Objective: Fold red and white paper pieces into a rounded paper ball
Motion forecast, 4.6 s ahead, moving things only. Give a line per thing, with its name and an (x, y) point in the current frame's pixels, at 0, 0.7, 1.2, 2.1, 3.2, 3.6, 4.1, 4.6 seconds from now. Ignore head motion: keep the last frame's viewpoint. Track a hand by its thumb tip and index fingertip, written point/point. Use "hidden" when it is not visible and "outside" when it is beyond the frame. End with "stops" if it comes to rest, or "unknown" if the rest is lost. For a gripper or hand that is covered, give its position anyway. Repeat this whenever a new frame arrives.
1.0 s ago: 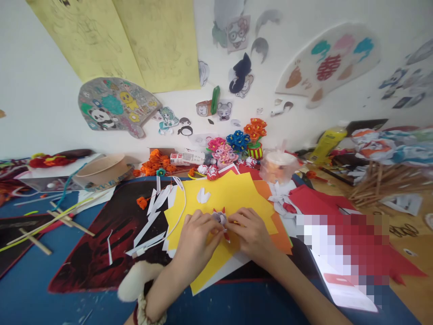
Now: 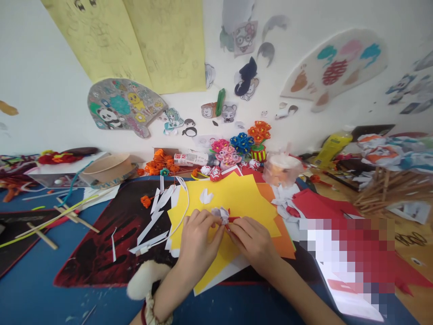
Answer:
red and white folded paper ball: (222, 217) (221, 225) (218, 225) (224, 218) stops
left hand: (220, 225)/(222, 228) (223, 228)/(219, 232) (217, 221)/(216, 230) (228, 236)/(225, 231) (220, 228)/(226, 226) (222, 228)/(228, 226) stops
right hand: (231, 229)/(227, 231) (228, 232)/(226, 236) (227, 232)/(230, 246) (232, 223)/(234, 232) (230, 229)/(228, 222) (232, 227)/(228, 223) stops

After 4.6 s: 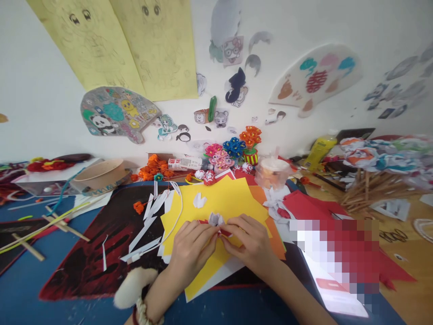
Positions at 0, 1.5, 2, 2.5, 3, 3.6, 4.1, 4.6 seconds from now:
red and white folded paper ball: (216, 221) (220, 224) (222, 220) (222, 225) (221, 234) (213, 231) stops
left hand: (215, 235)/(221, 231) (222, 237)/(225, 238) (219, 229)/(223, 233) (214, 228)/(220, 236) (223, 230)/(220, 237) (217, 227)/(217, 236) (209, 224)/(210, 233) (210, 224)/(210, 231)
right hand: (223, 234)/(220, 230) (231, 230)/(226, 234) (229, 228)/(227, 231) (228, 228)/(228, 233) (225, 232)/(226, 238) (222, 233)/(224, 240) (223, 234)/(224, 243) (222, 238)/(222, 246)

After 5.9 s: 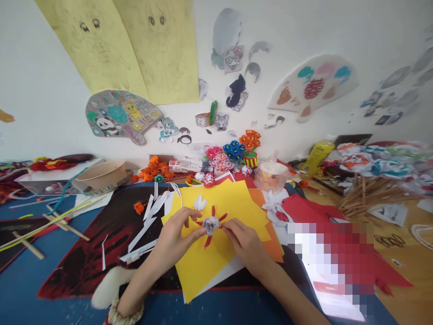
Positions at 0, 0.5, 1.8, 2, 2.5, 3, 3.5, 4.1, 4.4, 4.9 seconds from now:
red and white folded paper ball: (211, 225) (213, 225) (217, 222) (217, 225) (219, 229) (218, 224) (215, 227) (211, 231) (214, 227) (216, 225)
left hand: (205, 228)/(202, 217) (213, 239)/(211, 216) (216, 231)/(216, 222) (216, 234)/(218, 224) (218, 235)/(220, 233) (217, 232)/(213, 229) (210, 226)/(208, 233) (212, 226)/(208, 233) (205, 220)/(207, 220) (206, 230)/(208, 231)
right hand: (227, 228)/(221, 231) (229, 230)/(222, 230) (225, 228)/(222, 229) (227, 229)/(224, 234) (234, 232)/(220, 228) (224, 231)/(221, 229) (223, 235)/(221, 241) (222, 235)/(218, 233) (224, 231)/(218, 225) (230, 221)/(225, 210)

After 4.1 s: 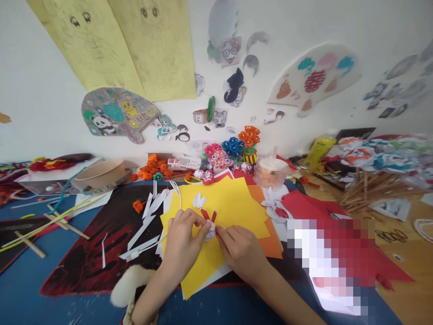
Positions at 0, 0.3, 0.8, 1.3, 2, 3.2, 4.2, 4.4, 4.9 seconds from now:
red and white folded paper ball: (209, 228) (212, 225) (214, 223) (215, 231) (215, 236) (222, 248) (215, 225) (213, 230) (216, 238)
left hand: (210, 223)/(206, 231) (202, 218)/(204, 217) (204, 228)/(206, 229) (207, 231)/(206, 233) (208, 231)/(210, 226) (212, 239)/(216, 243) (204, 232)/(206, 218) (203, 230)/(206, 228) (208, 235)/(211, 237)
right hand: (220, 233)/(216, 230) (222, 228)/(216, 222) (228, 219)/(224, 208) (216, 241)/(214, 221) (217, 241)/(211, 220) (222, 231)/(227, 232) (223, 229)/(233, 231) (221, 235)/(221, 220) (217, 242)/(228, 239)

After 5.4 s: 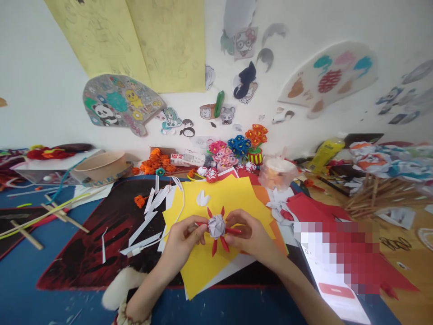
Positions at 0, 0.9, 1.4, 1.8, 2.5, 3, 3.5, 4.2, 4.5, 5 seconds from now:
left hand: (209, 225)/(211, 226) (210, 228)/(210, 235) (210, 226)/(211, 232) (210, 227)/(210, 232) (205, 220)/(206, 223) (218, 232)/(218, 229) (210, 225)/(208, 233) (206, 220)/(206, 226) (218, 244)/(218, 235) (224, 238)/(223, 238)
right hand: (224, 238)/(226, 222) (216, 246)/(221, 228) (221, 235)/(221, 235) (221, 235)/(221, 244) (222, 233)/(218, 238) (227, 231)/(222, 232) (219, 237)/(220, 233) (222, 235)/(217, 239) (231, 220)/(226, 224) (228, 236)/(224, 235)

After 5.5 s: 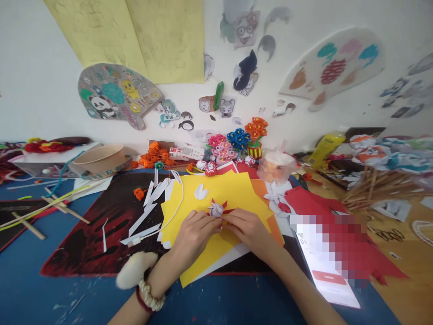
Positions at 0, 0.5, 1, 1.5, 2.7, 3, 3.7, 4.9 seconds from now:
left hand: (219, 226)/(223, 224) (215, 221)/(223, 216) (216, 221)/(224, 215) (216, 221)/(221, 217) (215, 218)/(217, 222) (215, 216)/(215, 220) (213, 217)/(214, 222) (210, 217)/(212, 220)
right hand: (225, 223)/(219, 223) (227, 220)/(219, 219) (226, 218)/(219, 217) (224, 219)/(218, 217) (223, 218)/(222, 221) (220, 222)/(221, 230) (219, 221)/(220, 232) (216, 225)/(215, 228)

